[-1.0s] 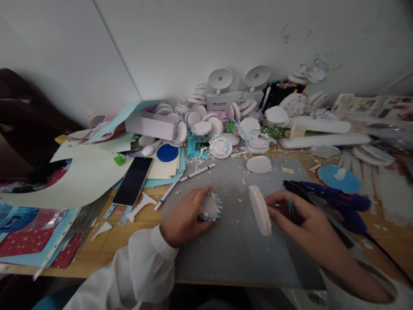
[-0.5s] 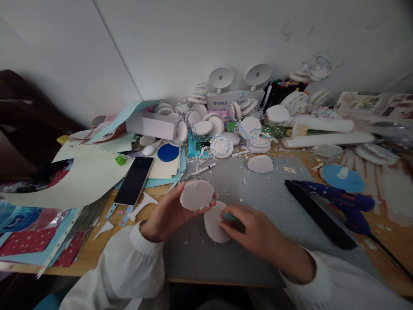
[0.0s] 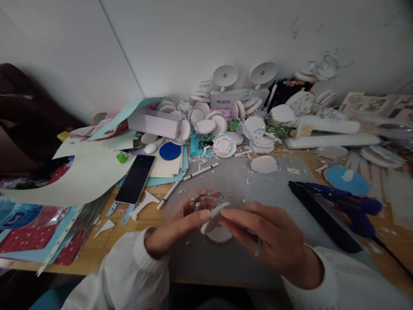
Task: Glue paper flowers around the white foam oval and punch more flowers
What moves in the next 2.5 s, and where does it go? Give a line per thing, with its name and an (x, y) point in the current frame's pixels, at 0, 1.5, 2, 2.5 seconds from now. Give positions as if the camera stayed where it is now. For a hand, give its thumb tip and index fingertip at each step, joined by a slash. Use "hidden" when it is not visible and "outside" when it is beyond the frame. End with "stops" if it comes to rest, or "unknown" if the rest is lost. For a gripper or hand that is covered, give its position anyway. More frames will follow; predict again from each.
small foam disc with paper flower garland: (214, 215) (195, 191) stops
large plain white foam disc: (219, 227) (219, 227) (219, 224) (218, 217)
teal tweezers: (258, 249) (243, 191) stops
dark blue hot glue gun: (347, 201) (347, 201) (359, 199) (388, 194)
left hand: (209, 211)/(218, 195) (201, 199)/(200, 170) (219, 227)/(209, 207) (220, 219)/(222, 204)

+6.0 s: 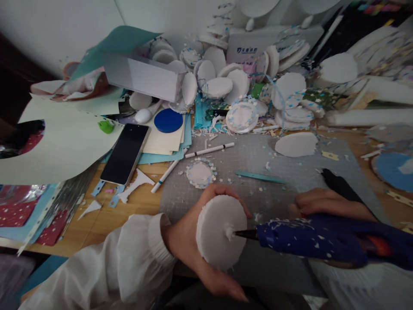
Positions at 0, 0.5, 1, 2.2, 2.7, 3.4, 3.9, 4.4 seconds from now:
small foam disc with paper flower garland: (201, 173) (201, 173) (201, 173) (201, 173) (201, 173) (254, 165) (242, 210) (234, 218)
large plain white foam disc: (222, 232) (222, 231) (222, 230) (220, 230) (213, 278) (217, 260) (223, 224) (220, 228)
dark blue hot glue gun: hidden hidden (314, 229) hidden outside stops
left hand: outside/(238, 206) outside/(238, 208) outside/(237, 206) (232, 288)/(227, 197) outside/(256, 263) (177, 257)/(257, 247) (204, 194)/(253, 231) (216, 205)/(252, 231)

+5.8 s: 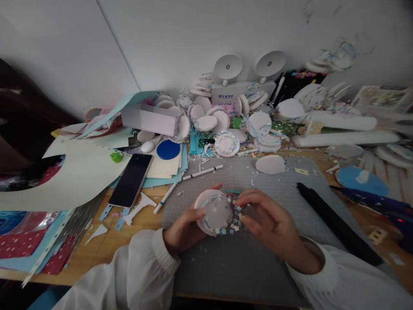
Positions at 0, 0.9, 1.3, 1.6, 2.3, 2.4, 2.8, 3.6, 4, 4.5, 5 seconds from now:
small foam disc with paper flower garland: (218, 212) (212, 205) (214, 210) (221, 229) (210, 199) (210, 198) (205, 181) (215, 214) (216, 228) (217, 230) (218, 225)
large plain white foam disc: (210, 213) (208, 209) (212, 216) (217, 232) (208, 209) (208, 208) (205, 191) (210, 216) (211, 228) (213, 232) (215, 229)
left hand: (204, 207)/(222, 187) (197, 185)/(222, 192) (201, 188)/(231, 202) (212, 195)/(241, 221) (198, 185)/(224, 200) (196, 185)/(221, 195) (191, 180)/(219, 190) (223, 248)/(223, 197) (230, 264)/(233, 208) (232, 253)/(230, 210) (230, 247)/(229, 204)
right hand: (242, 216)/(239, 207) (257, 197)/(239, 188) (250, 199)/(235, 189) (254, 206)/(225, 196) (236, 210)/(236, 190) (232, 209)/(233, 189) (239, 197)/(233, 190) (235, 209)/(235, 209) (234, 215)/(233, 216) (225, 237)/(225, 224) (231, 236)/(223, 235)

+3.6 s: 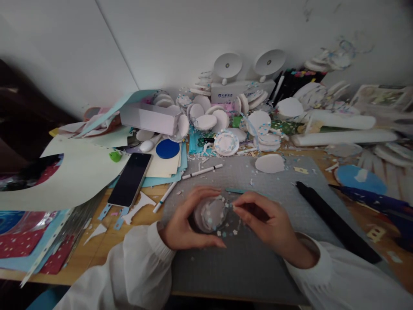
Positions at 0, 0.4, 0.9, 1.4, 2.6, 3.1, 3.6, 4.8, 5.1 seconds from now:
small foam disc with paper flower garland: (214, 213) (216, 227) (217, 229) (218, 225) (218, 243) (215, 225) (215, 221) stops
large plain white foam disc: (209, 215) (211, 228) (213, 231) (214, 228) (212, 254) (212, 233) (211, 226) stops
left hand: (222, 247)/(222, 196) (229, 263)/(232, 207) (231, 252)/(229, 209) (229, 246)/(228, 203) (229, 280)/(237, 239) (231, 251)/(224, 210) (229, 253)/(226, 203) (223, 240)/(224, 204) (221, 243)/(224, 205)
right hand: (234, 208)/(234, 208) (233, 213)/(232, 215) (224, 236)/(224, 223) (230, 235)/(222, 234) (247, 231)/(229, 245) (243, 220)/(229, 229) (239, 223)/(227, 228) (242, 219)/(233, 228) (240, 223)/(233, 229)

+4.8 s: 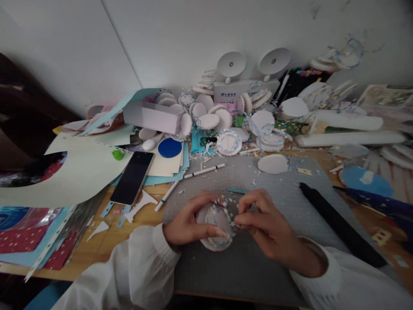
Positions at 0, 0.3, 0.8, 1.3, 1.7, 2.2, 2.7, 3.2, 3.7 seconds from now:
small foam disc with paper flower garland: (219, 220) (220, 221) (226, 224) (225, 220) (221, 211) (244, 201) (273, 82) hidden hidden
large plain white foam disc: (215, 227) (217, 226) (224, 230) (222, 225) (220, 215) (232, 203) (270, 90) hidden hidden
light blue paper sheet with punched edge: (119, 108) (119, 108) (119, 108) (119, 108) (119, 108) (119, 108) (119, 108) (119, 108) (34, 38)
left hand: (226, 239)/(227, 204) (225, 243)/(227, 204) (229, 267)/(229, 204) (234, 258)/(229, 201) (227, 238)/(218, 188) (203, 214)/(200, 177) (149, 211)/(171, 241) (84, 154)/(94, 146) (10, 75)/(5, 48)
right hand: (245, 219)/(236, 228) (244, 223)/(236, 229) (247, 215)/(240, 225) (240, 215)/(235, 221) (234, 243)/(232, 185) (247, 227)/(248, 178) (272, 79)/(302, 50) (260, 233)/(240, 213) (263, 239)/(253, 225)

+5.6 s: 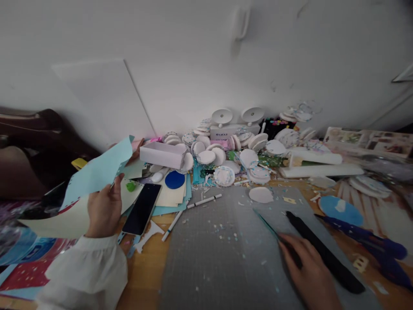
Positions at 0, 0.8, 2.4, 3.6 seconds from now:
light blue paper sheet with punched edge: (100, 171) (114, 167) (119, 184) (235, 278)
left hand: (111, 181)/(111, 169) (169, 160)/(173, 153) (145, 196)/(146, 192) (191, 227)/(186, 224)
right hand: (282, 247)/(279, 236) (281, 244)/(277, 236) (281, 245)/(278, 236) (309, 254)/(287, 241)

